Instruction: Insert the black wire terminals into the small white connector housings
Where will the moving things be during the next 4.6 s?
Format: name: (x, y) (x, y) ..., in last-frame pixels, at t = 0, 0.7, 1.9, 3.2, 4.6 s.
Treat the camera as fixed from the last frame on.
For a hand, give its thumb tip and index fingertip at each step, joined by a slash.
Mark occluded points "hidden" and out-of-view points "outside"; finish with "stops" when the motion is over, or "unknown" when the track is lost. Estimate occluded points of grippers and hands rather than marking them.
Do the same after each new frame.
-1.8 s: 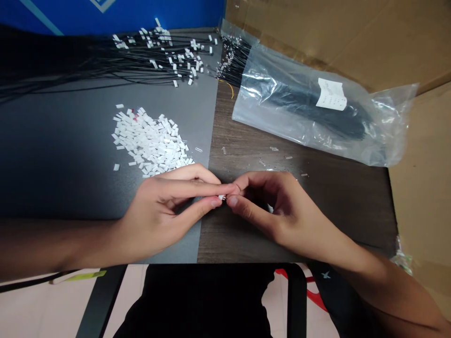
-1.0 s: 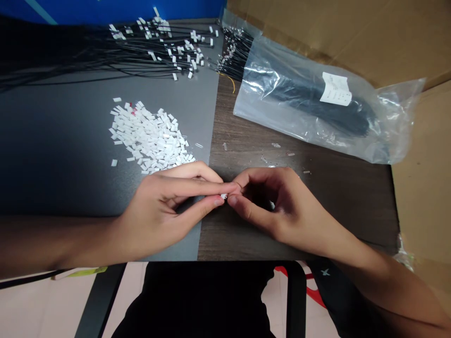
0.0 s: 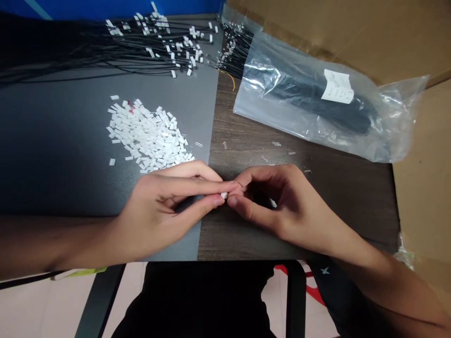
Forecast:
small white connector housing: (224, 195) (225, 203) (223, 201) (200, 149) hidden
thin black wire: (229, 194) (230, 201) (230, 197) (232, 179) hidden
left hand: (222, 195)/(251, 200) (223, 200)/(240, 207) (222, 198)/(232, 205) (213, 163)/(206, 151) (119, 49)/(139, 48)
right hand: (214, 217)/(233, 214) (216, 224)/(238, 221) (208, 218)/(227, 215) (227, 216)/(222, 215) (197, 67)/(204, 53)

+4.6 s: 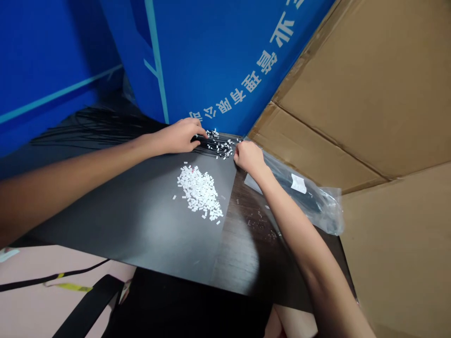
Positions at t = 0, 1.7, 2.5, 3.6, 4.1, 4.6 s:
left hand: (201, 144)/(206, 143) (234, 224)/(231, 239) (236, 231)/(239, 234) (236, 225)/(242, 231) (238, 231)/(239, 237) (238, 230)/(243, 235)

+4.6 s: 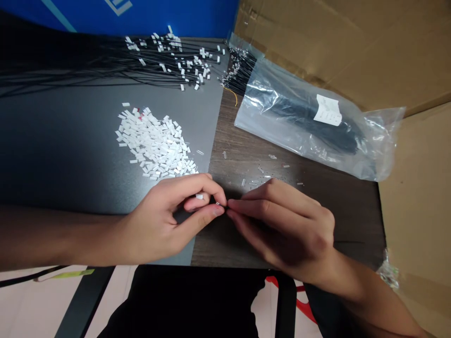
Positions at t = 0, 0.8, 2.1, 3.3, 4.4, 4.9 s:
small white connector housing: (199, 196) (197, 197) (203, 200) (217, 198) stops
thin black wire: (226, 207) (226, 209) (229, 210) (236, 202) (234, 206) (232, 208)
left hand: (216, 202)/(222, 211) (213, 203)/(220, 212) (214, 206)/(217, 223) (213, 195)/(229, 207) (228, 208)/(220, 206) (219, 195)/(228, 200)
right hand: (233, 210)/(227, 213) (233, 213)/(226, 220) (229, 218)/(233, 222) (219, 216)/(239, 218) (217, 217)/(238, 219) (219, 221)/(235, 220)

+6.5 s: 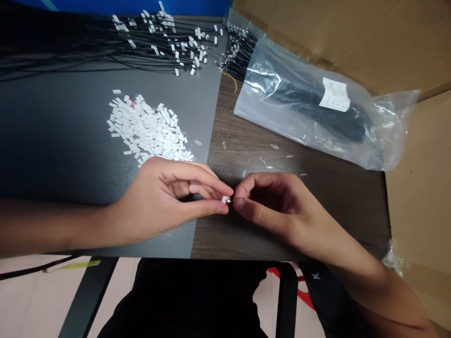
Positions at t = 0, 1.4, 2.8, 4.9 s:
thin black wire: (233, 200) (233, 195) (219, 121) hidden
left hand: (230, 211)/(237, 200) (224, 200)/(242, 201) unknown
right hand: (217, 218)/(238, 217) (214, 216)/(238, 214) (222, 246)/(212, 230) unknown

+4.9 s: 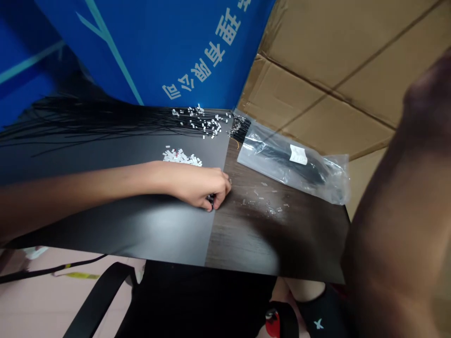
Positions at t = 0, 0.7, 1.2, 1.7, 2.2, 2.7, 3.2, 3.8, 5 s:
thin black wire: hidden (249, 196) (240, 205) (236, 210) (253, 215) (255, 214) (239, 207) (238, 212) (235, 211)
left hand: (209, 208)/(212, 218) (235, 205)/(241, 208) (227, 204)/(235, 205) (232, 213)/(235, 210) (232, 218)/(234, 215) (230, 214)/(234, 215) (232, 211)/(237, 205) (231, 209)/(239, 212) (231, 212)/(240, 211)

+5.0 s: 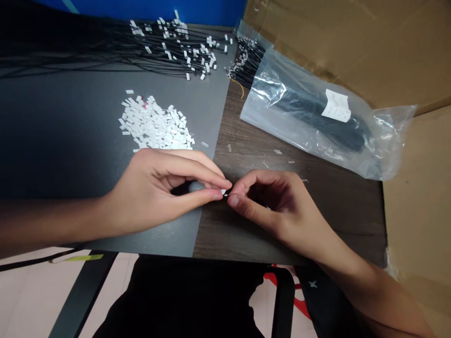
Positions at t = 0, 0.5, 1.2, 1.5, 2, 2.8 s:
thin black wire: (230, 194) (230, 195) (230, 203) (230, 202) (229, 199) hidden
small white connector housing: (223, 192) (224, 195) (224, 204) (224, 203) stops
left hand: (225, 194)/(238, 194) (224, 197)/(240, 197) (225, 201)/(245, 208) (221, 203)/(244, 212) (225, 201)/(239, 208) (223, 203)/(236, 206)
right hand: (210, 211)/(228, 209) (210, 214)/(231, 211) (215, 223)/(233, 219) (213, 227)/(231, 220) (212, 220)/(226, 214) (204, 218)/(227, 206)

